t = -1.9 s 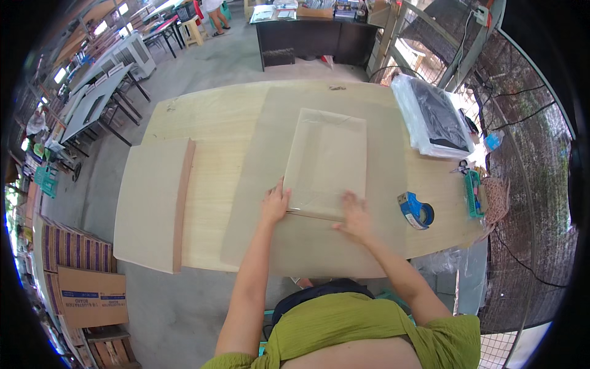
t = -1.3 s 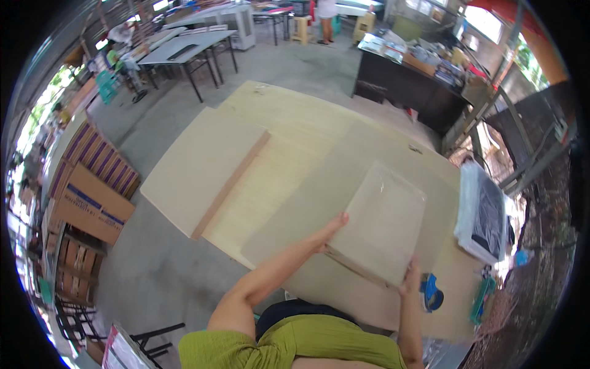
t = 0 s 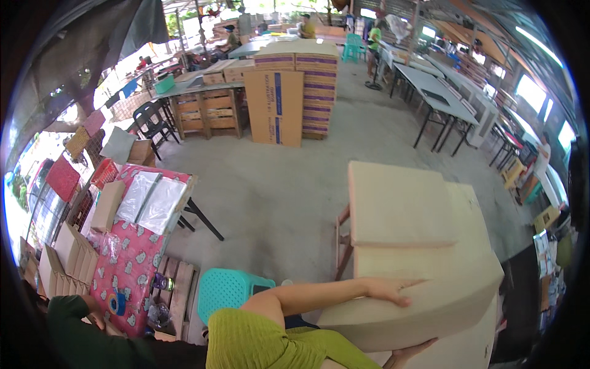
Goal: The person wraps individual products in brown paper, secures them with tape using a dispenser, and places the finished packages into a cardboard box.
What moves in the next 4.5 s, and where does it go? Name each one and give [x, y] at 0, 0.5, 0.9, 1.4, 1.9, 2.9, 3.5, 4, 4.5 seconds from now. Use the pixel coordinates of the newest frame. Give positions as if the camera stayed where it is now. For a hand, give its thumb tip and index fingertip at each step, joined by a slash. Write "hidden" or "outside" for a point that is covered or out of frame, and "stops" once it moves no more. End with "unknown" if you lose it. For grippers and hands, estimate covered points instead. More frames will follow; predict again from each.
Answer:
brown paper-wrapped package: [417, 309] [319, 181] [296, 134] [324, 90] [358, 70] [385, 60] [378, 51] [375, 45] [366, 40]
left hand: [410, 309]/[425, 280] [274, 176]/[286, 190] [263, 135]/[266, 146] [305, 92]/[298, 98] [337, 65]/[336, 71] [372, 55]/[370, 60] [369, 46]/[366, 50] [368, 42]/[366, 45] [360, 39]/[358, 41]
right hand: [437, 339]/[432, 320] [365, 192]/[353, 194] [324, 143]/[325, 150] [341, 100]/[341, 110] [367, 81]/[368, 88] [396, 69]/[395, 74] [389, 59]/[387, 61] [385, 49]/[383, 51] [374, 44]/[373, 46]

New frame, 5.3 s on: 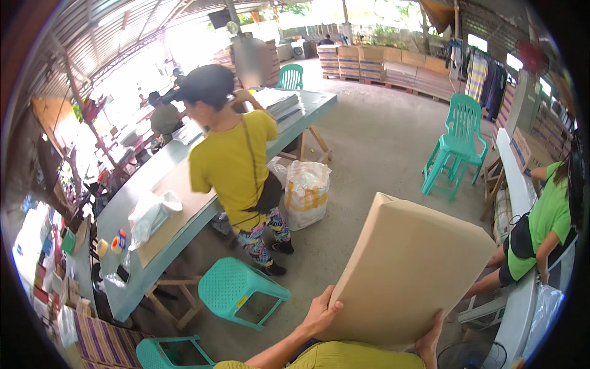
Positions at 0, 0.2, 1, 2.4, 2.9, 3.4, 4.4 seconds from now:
brown paper-wrapped package: [406, 272] [409, 236] [413, 128] [394, 76] [389, 70] [389, 64] [388, 49]
left hand: [342, 301]/[339, 293] [361, 232]/[357, 236] [383, 98]/[380, 106] [381, 57]/[381, 63] [378, 55]/[377, 59] [376, 49]/[375, 54] [373, 41]/[372, 42]
right hand: [443, 312]/[431, 301] [445, 253]/[436, 250] [426, 118]/[421, 121] [402, 65]/[400, 67] [395, 60]/[393, 62] [392, 56]/[391, 58] [383, 45]/[385, 44]

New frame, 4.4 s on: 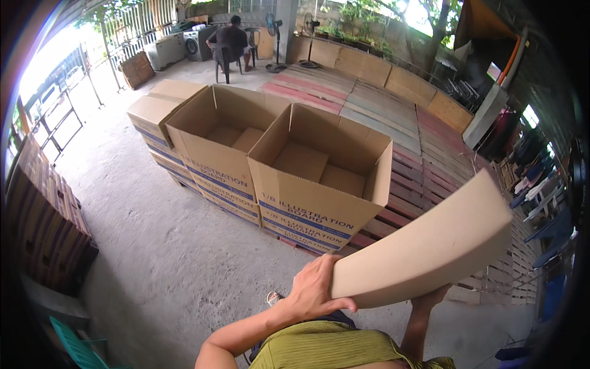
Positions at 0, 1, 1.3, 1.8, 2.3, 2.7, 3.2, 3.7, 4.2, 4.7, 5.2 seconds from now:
brown paper-wrapped package: [431, 251] [345, 203] [344, 207] [337, 212] [337, 212] [337, 212] hidden hidden hidden hidden hidden
left hand: [359, 308]/[341, 258] [321, 181]/[319, 188] [325, 188]/[319, 186] [295, 203]/[300, 184] [306, 181]/[302, 174] [245, 172]/[224, 162] [272, 322]/[265, 336] outside unknown
right hand: [421, 277]/[442, 266] [364, 169]/[368, 165] [364, 179]/[370, 171] [338, 207]/[336, 185] [327, 181]/[330, 168] [320, 175]/[321, 167] [293, 141]/[300, 134] [238, 368]/[221, 368] outside unknown

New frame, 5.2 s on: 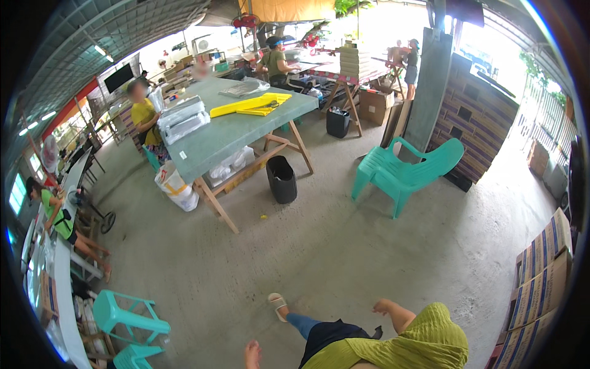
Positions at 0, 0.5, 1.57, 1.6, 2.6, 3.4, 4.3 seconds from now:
left hand: [257, 339]/[253, 340] [197, 279]/[199, 284] [134, 207]/[136, 211] [133, 208]/[134, 212] [115, 185]/[116, 189] unknown
right hand: [372, 311]/[375, 309] [246, 243]/[249, 243] [175, 204]/[179, 206] [172, 201]/[176, 203] [152, 177]/[156, 178] [138, 159]/[142, 159] [134, 148]/[136, 148]

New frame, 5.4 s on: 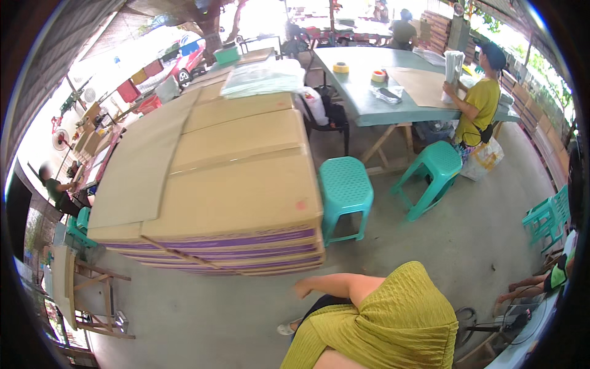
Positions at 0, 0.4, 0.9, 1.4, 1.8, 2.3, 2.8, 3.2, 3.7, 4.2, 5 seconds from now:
left hand: outside [183, 353]/[187, 352] [133, 335]/[138, 335] [121, 317]/[126, 319] [67, 268]/[67, 262] [38, 242]/[38, 240] [38, 221]/[38, 218] [36, 217]/[36, 213] [50, 256]/[52, 262] [54, 269]/[57, 271] [56, 262]/[57, 264]
right hand: [295, 306]/[293, 302] [261, 298]/[269, 295] [182, 283]/[188, 281] [136, 298]/[140, 295] [104, 282]/[108, 281] [86, 250]/[88, 250] [62, 230]/[63, 231] [57, 223]/[58, 225] [55, 228]/[56, 230] [47, 243]/[47, 245] [48, 265]/[46, 266]

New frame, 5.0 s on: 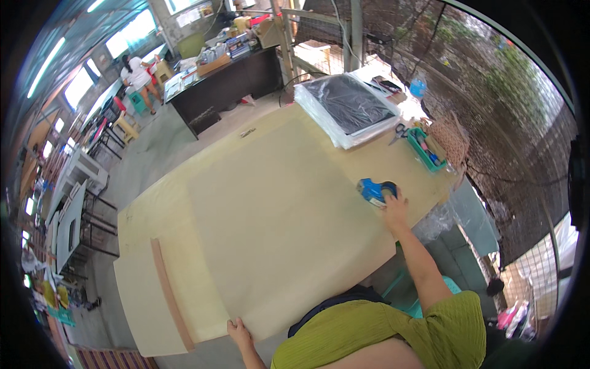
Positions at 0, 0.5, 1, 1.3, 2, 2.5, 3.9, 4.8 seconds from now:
blue tape dispenser: [377, 192] [411, 176] [411, 176] [411, 176] [411, 176] [411, 176] [411, 176] hidden
plastic-wrapped bundle of black boards: [348, 106] [348, 106] [348, 106] [348, 106] [348, 106] [351, 105] [358, 111] [365, 138]
left hand: [239, 318]/[236, 315] [245, 300]/[225, 301] [292, 310]/[272, 287] [296, 307]/[273, 286] [294, 309]/[273, 286] [294, 310]/[273, 289] [283, 268]/[261, 246] [324, 133]/[325, 138]
right hand: [383, 209]/[386, 197] [396, 210]/[398, 189] [372, 254]/[367, 232] [374, 238]/[370, 223] [379, 133]/[376, 141] [366, 120]/[365, 135] [373, 123]/[374, 128] [387, 158]/[389, 160]

